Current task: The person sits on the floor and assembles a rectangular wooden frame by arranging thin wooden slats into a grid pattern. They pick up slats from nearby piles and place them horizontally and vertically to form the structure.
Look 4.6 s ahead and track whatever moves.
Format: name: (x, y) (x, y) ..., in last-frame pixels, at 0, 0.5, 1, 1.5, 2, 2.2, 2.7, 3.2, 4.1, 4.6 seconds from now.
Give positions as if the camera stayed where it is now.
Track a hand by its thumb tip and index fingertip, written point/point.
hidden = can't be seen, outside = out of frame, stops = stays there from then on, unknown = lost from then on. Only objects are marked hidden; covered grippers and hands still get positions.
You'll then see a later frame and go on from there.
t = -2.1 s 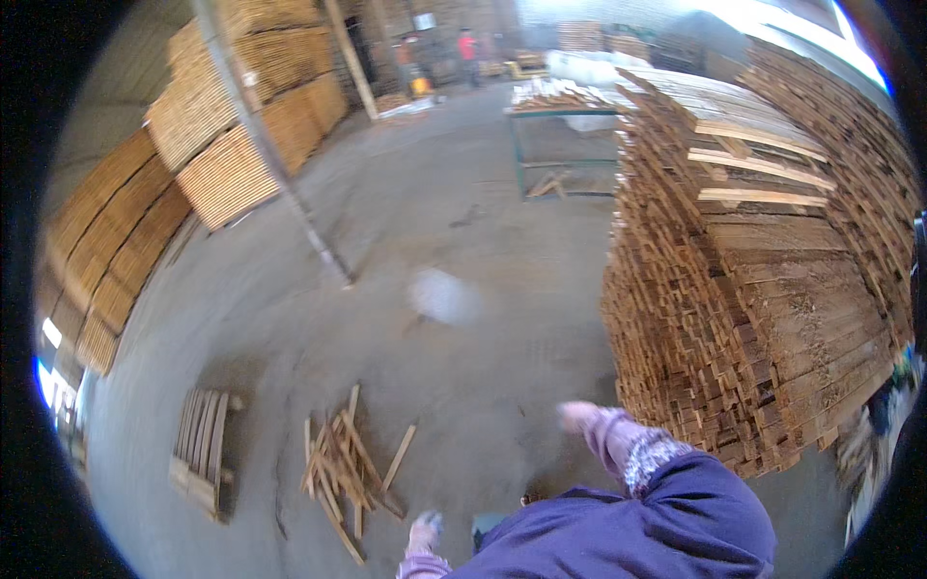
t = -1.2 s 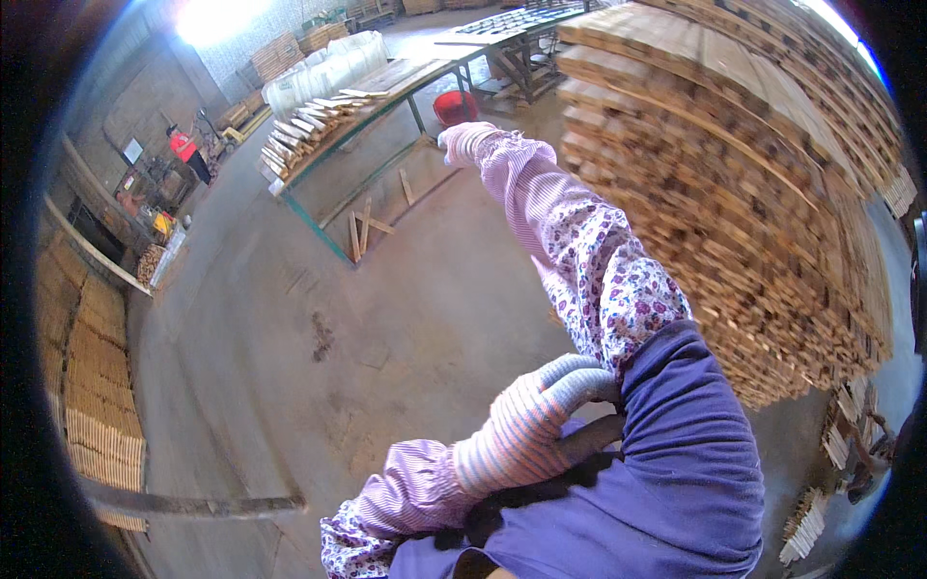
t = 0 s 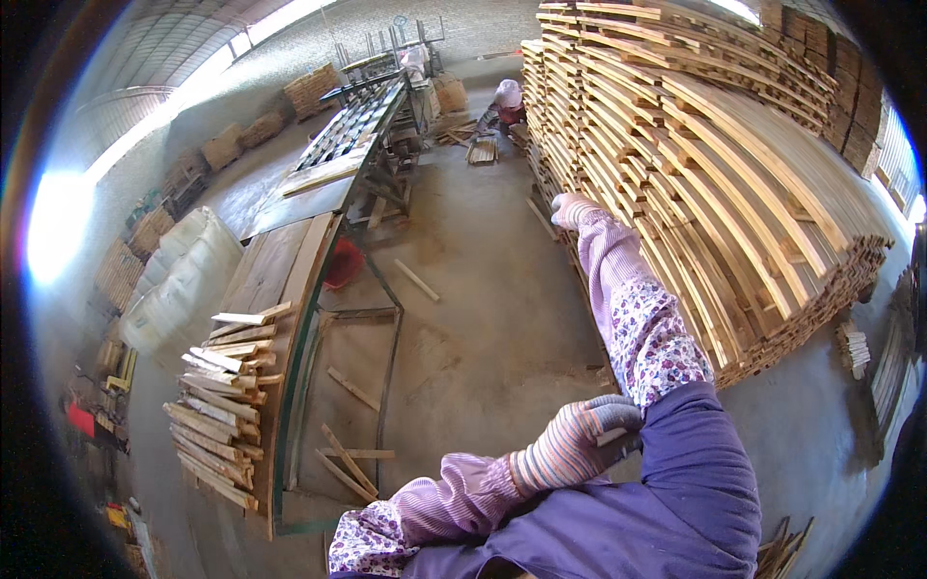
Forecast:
layered stack of wooden slats: (794, 174) (794, 174) (794, 174) (794, 174) (794, 174) (777, 162) (789, 179) (790, 204) (797, 202) (811, 244)
rough wooden spacer slat: hidden hidden hidden hidden hidden (686, 138) (693, 141) (696, 172) (692, 162) hidden
left hand: (634, 448)/(646, 424) (508, 393)/(529, 378) (491, 540)/(512, 550) outside (684, 153)/(671, 130) (700, 146)/(683, 131) (703, 150)/(690, 144) (689, 160)/(703, 173) (712, 157)/(715, 152) (700, 146)/(711, 153)
right hand: (558, 216)/(557, 210) (609, 210)/(617, 200) (866, 402)/(881, 390) (780, 417)/(787, 409) (772, 251)/(808, 276) (780, 249)/(815, 279) (805, 282)/(826, 311) (836, 376)/(839, 370) (865, 346)/(866, 337) (851, 367)/(854, 363)

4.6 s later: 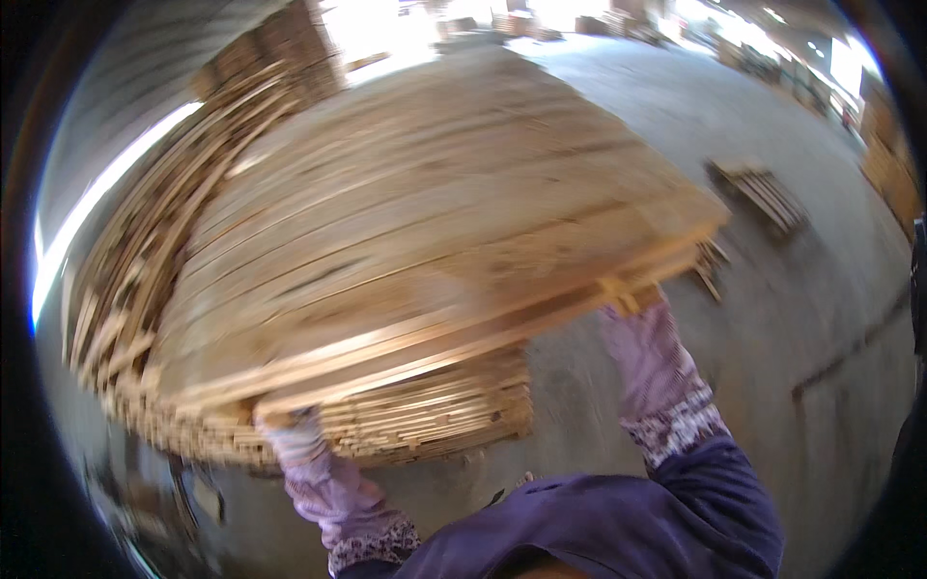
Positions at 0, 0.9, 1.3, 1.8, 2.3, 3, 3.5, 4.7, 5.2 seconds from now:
layered stack of wooden slats: (427, 232) (785, 319) (805, 365) (798, 400) (804, 404) stops
rough wooden spacer slat: hidden hidden hidden hidden hidden hidden hidden (884, 365) (679, 489)
pale thin wooden slat: hidden hidden hidden (877, 330) (882, 312) (874, 284) (874, 284) (887, 334) (892, 352)
brown wooden slat with bark: hidden (780, 405) (786, 415) (784, 434) (779, 435) (783, 428) stops
left hand: (261, 362)/(272, 343) (715, 302)/(718, 302) (730, 334)/(734, 339) (702, 358)/(708, 364) (711, 361)/(718, 370) (711, 353)/(708, 354) (710, 379)/(702, 386) (837, 365)/(825, 376) (627, 555)/(623, 529)
right hand: (588, 213)/(576, 203) (808, 414)/(805, 409) (805, 441)/(801, 440) (799, 511)/(795, 508) (768, 544)/(764, 537) unknown

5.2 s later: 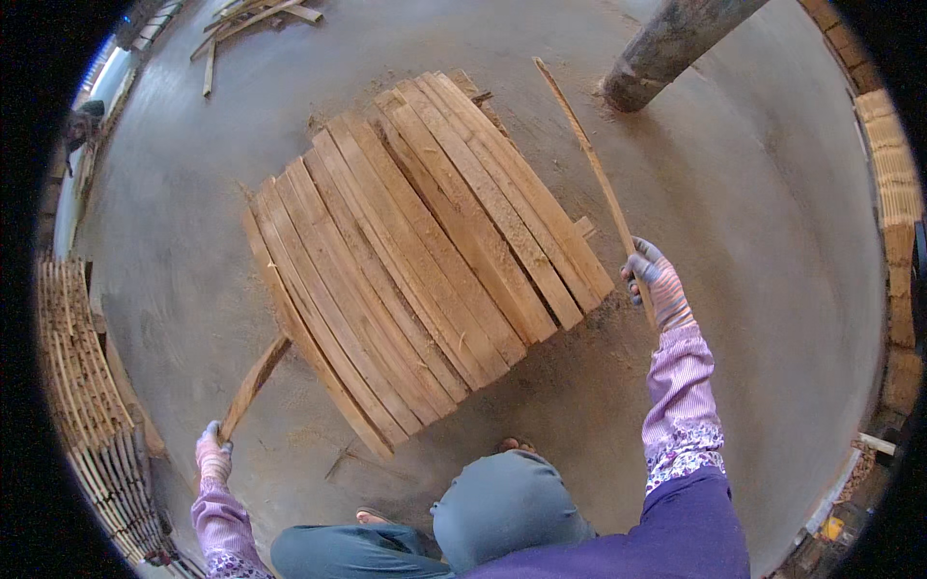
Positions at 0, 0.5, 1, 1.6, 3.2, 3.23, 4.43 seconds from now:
rough wooden spacer slat: (252, 385) (303, 453) (270, 512) stops
pale thin wooden slat: (605, 188) (479, 238) (390, 334) (416, 361) (599, 425) stops
brown wooden slat with bark: (307, 347) (307, 347) (307, 347) (305, 358) (303, 446) (302, 444) (277, 531)
thin wooden slat: hidden hidden hidden hidden (335, 309) (335, 309) (362, 320)
left hand: (228, 446)/(219, 427) (281, 472)/(278, 462) (311, 408)/(293, 382) (333, 378)/(327, 346) (282, 471)/(283, 466) (283, 473)/(284, 469) (348, 338)/(337, 320)
right hand: (633, 258)/(630, 244) (567, 339)/(595, 306) (477, 340)/(485, 309) (476, 362)/(478, 340) (382, 397)/(377, 341) (382, 394)/(376, 339) (415, 346)/(408, 325)

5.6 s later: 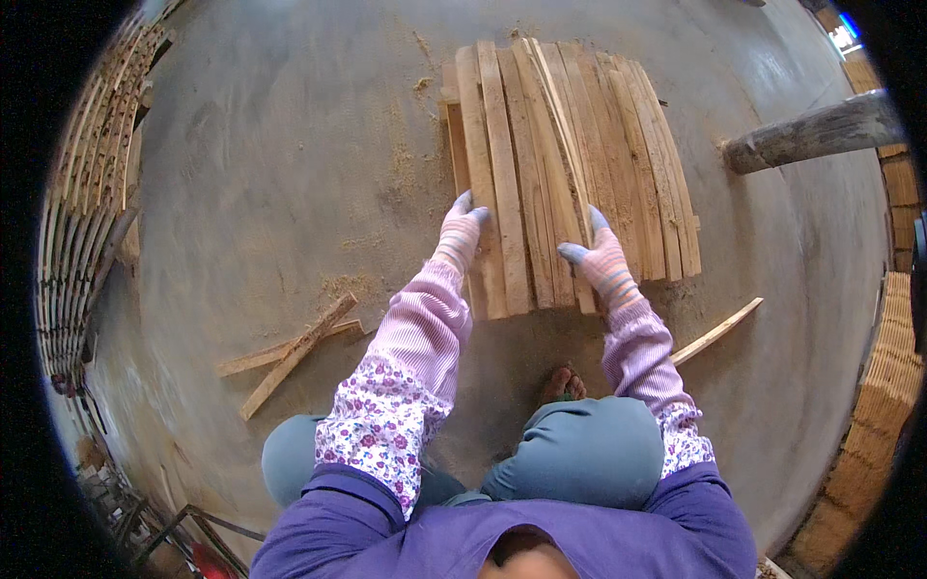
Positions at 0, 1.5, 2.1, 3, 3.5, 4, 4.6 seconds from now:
thin wooden slat: (565, 171) (727, 347) (727, 347) (727, 347) hidden hidden hidden
thin wooden slat: (479, 177) (479, 152) (534, 174) (672, 219) (729, 320) (728, 336) (728, 336)
thin wooden slat: hidden hidden hidden (569, 184) (563, 191) (552, 192) (531, 199)
left hand: (485, 203)/(475, 185) (459, 158)/(479, 161) (503, 202)/(467, 183) (549, 214)/(531, 188) (500, 188)/(510, 193) (486, 190)/(509, 201) (500, 201)/(493, 193)
right hand: (562, 247)/(590, 205) (542, 276)/(536, 258) (537, 254)/(545, 222) (628, 268)/(647, 252) (692, 345)/(712, 347) (687, 305)/(717, 297) (565, 279)/(574, 245)

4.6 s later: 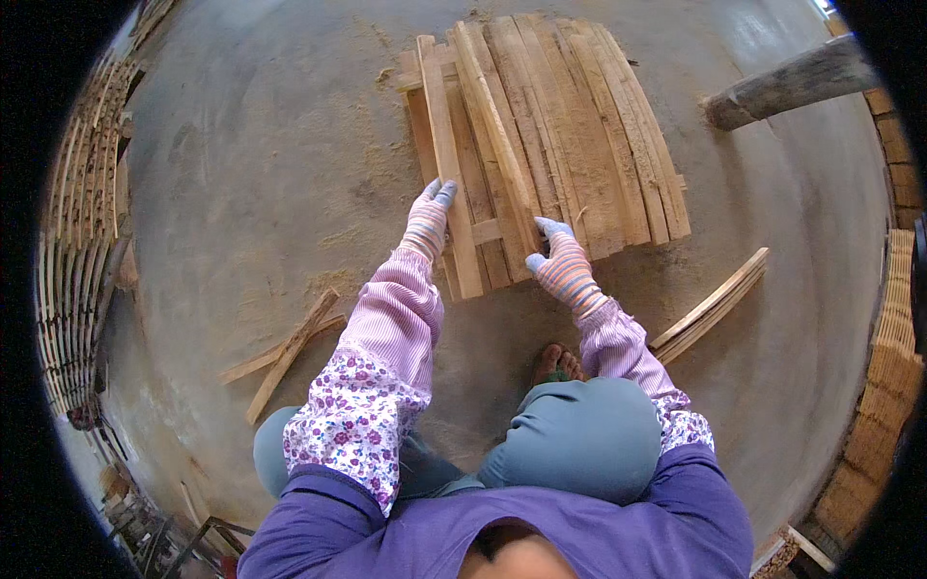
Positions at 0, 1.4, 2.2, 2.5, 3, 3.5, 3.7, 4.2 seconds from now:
thin wooden slat: (449, 171) (299, 383) (266, 371) stops
thin wooden slat: (498, 138) (447, 168) (448, 165) (441, 168) (445, 163) (459, 164) stops
wooden slat with reddish bark edge: hidden (487, 158) (492, 158) (468, 165) (469, 165) (470, 164) (470, 164) (463, 160)
thin wooden slat: hidden hidden hidden hidden (497, 140) (520, 144) (500, 146) (492, 130)
left hand: (452, 182)/(447, 176) (315, 389)/(316, 351) (459, 205)/(433, 177) (461, 212)/(440, 185) (459, 211)/(440, 184) (470, 208)/(452, 180) (480, 197)/(455, 173) (486, 203)/(450, 181)
right hand: (529, 253)/(535, 216) (520, 240)/(504, 224) (517, 281)/(490, 262) (491, 304)/(481, 267) (504, 198)/(530, 148) (531, 191)/(530, 176) (513, 197)/(510, 184) (513, 193)/(525, 166)

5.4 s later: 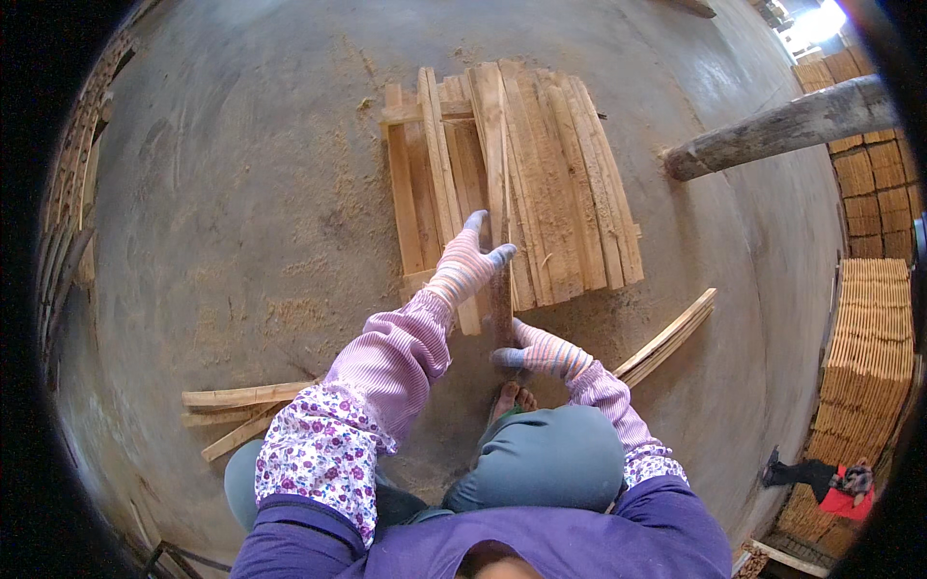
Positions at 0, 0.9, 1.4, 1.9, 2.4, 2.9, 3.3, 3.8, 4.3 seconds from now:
thin wooden slat: (498, 203) (547, 192) (666, 324) (678, 345) (680, 326) stops
pale thin wooden slat: hidden (501, 193) (501, 193) (497, 194) (497, 189) (464, 194) (464, 194) (464, 194) hidden
thin wooden slat: hidden hidden hidden (531, 189) (531, 189) (522, 175) (518, 192) (479, 200) (479, 200)
thin wooden slat: hidden hidden hidden hidden hidden hidden (542, 173) (527, 177) (651, 269)
left hand: (509, 245)/(479, 211) (485, 223)/(467, 185) (498, 241)/(484, 201) (486, 198)/(496, 209) (485, 226)/(458, 210) (474, 254)/(465, 208) (480, 249)/(465, 208) (488, 256)/(468, 208) (480, 257)/(461, 207)
right hand: (494, 353)/(484, 325) (556, 216)/(559, 204) (651, 335)/(660, 344) (653, 348)/(683, 346) (493, 289)/(496, 262) (537, 259)/(550, 233) (526, 270)/(524, 253) (517, 234)/(538, 211) (626, 302)/(635, 305)

